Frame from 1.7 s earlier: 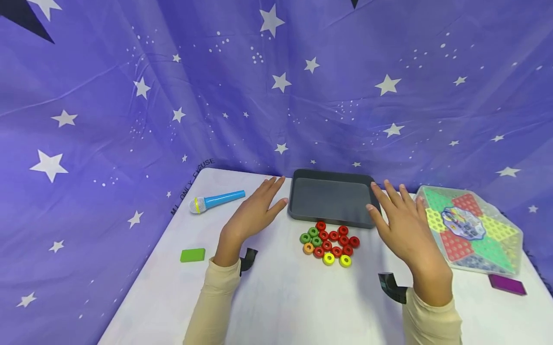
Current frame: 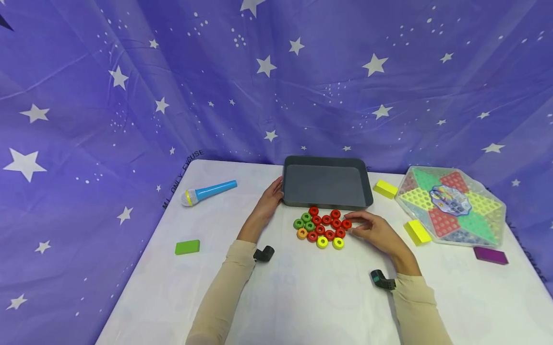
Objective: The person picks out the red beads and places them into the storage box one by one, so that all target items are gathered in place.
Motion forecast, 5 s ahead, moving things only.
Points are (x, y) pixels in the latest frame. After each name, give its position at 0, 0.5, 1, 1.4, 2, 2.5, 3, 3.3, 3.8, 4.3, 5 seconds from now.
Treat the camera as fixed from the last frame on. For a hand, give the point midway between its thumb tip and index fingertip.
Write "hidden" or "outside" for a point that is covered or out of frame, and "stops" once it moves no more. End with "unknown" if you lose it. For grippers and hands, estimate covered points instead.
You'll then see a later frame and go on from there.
red ring bead: (347, 224) (347, 224) (348, 225) (348, 221) (331, 183) (313, 169) (305, 173) stops
right hand: (352, 227) (349, 227) (350, 228) (351, 223) (336, 184) (317, 169) (309, 171) (307, 172) (309, 169) (321, 156) (338, 178)

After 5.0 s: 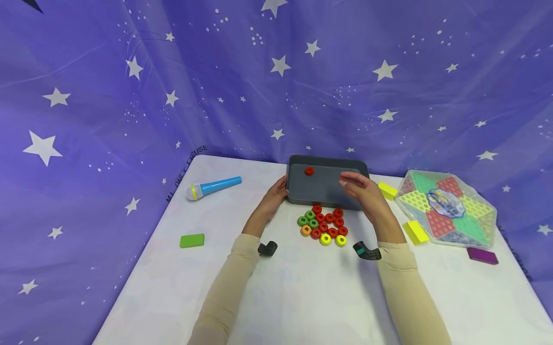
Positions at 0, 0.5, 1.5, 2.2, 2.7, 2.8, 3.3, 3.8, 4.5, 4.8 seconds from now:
red ring bead: (343, 231) (343, 231) (343, 233) (348, 217) (342, 184) (340, 180) (335, 175) (329, 174) stops
right hand: (345, 177) (353, 217) (345, 237) (350, 220) (344, 185) (343, 181) (336, 174) (332, 173) (333, 171) (336, 168)

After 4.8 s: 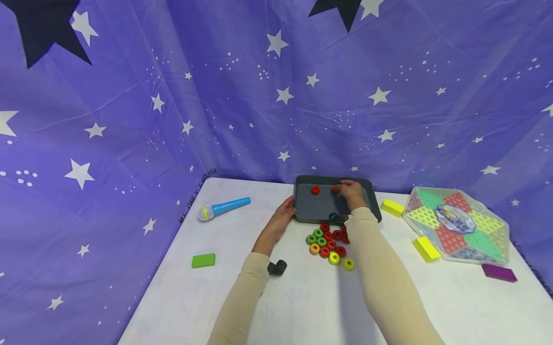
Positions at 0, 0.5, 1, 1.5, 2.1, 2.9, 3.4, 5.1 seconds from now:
red ring bead: (346, 237) (346, 237) (346, 237) (346, 237) (346, 237) (346, 238) (357, 222) (349, 193)
right hand: (341, 185) (352, 180) (359, 203) (359, 229) (350, 239) (350, 240) (360, 223) (352, 193)

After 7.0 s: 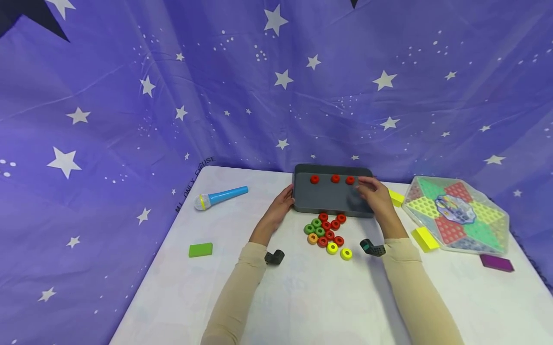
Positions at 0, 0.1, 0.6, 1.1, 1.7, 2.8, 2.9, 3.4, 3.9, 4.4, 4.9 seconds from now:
red ring bead: (341, 218) (341, 218) (341, 218) (338, 218) (341, 223) (348, 213) (350, 205) (349, 188) (343, 184) stops
right hand: (363, 182) (364, 186) (356, 219) (347, 224) (345, 228) (349, 215) (350, 209) (350, 188) (344, 185) (347, 184) (349, 185)

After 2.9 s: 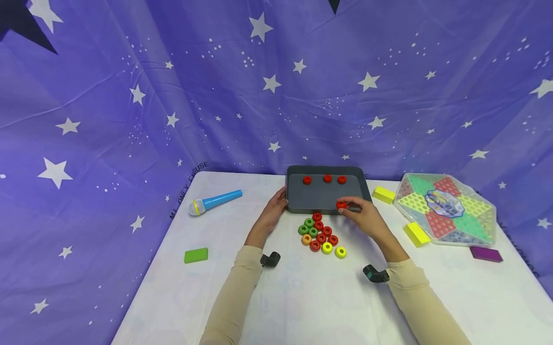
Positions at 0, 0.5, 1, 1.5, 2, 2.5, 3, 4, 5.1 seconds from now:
red ring bead: (341, 204) (340, 187) stops
right hand: (342, 208) (341, 187) (336, 185) (339, 184) (340, 184) (342, 181) (341, 184) (338, 237) (336, 238)

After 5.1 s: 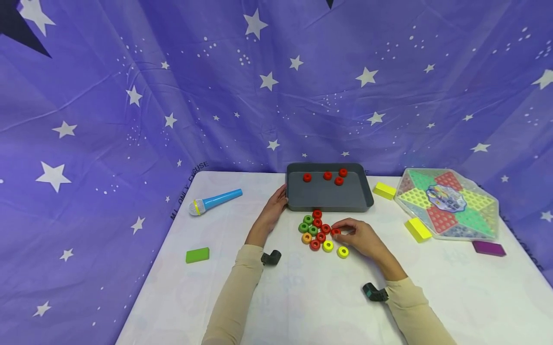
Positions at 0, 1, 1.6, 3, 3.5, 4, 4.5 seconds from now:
red ring bead: (335, 232) (339, 212) (335, 192) (328, 185) stops
right hand: (336, 236) (341, 214) (336, 191) (330, 183) (333, 178) (336, 180) (331, 212)

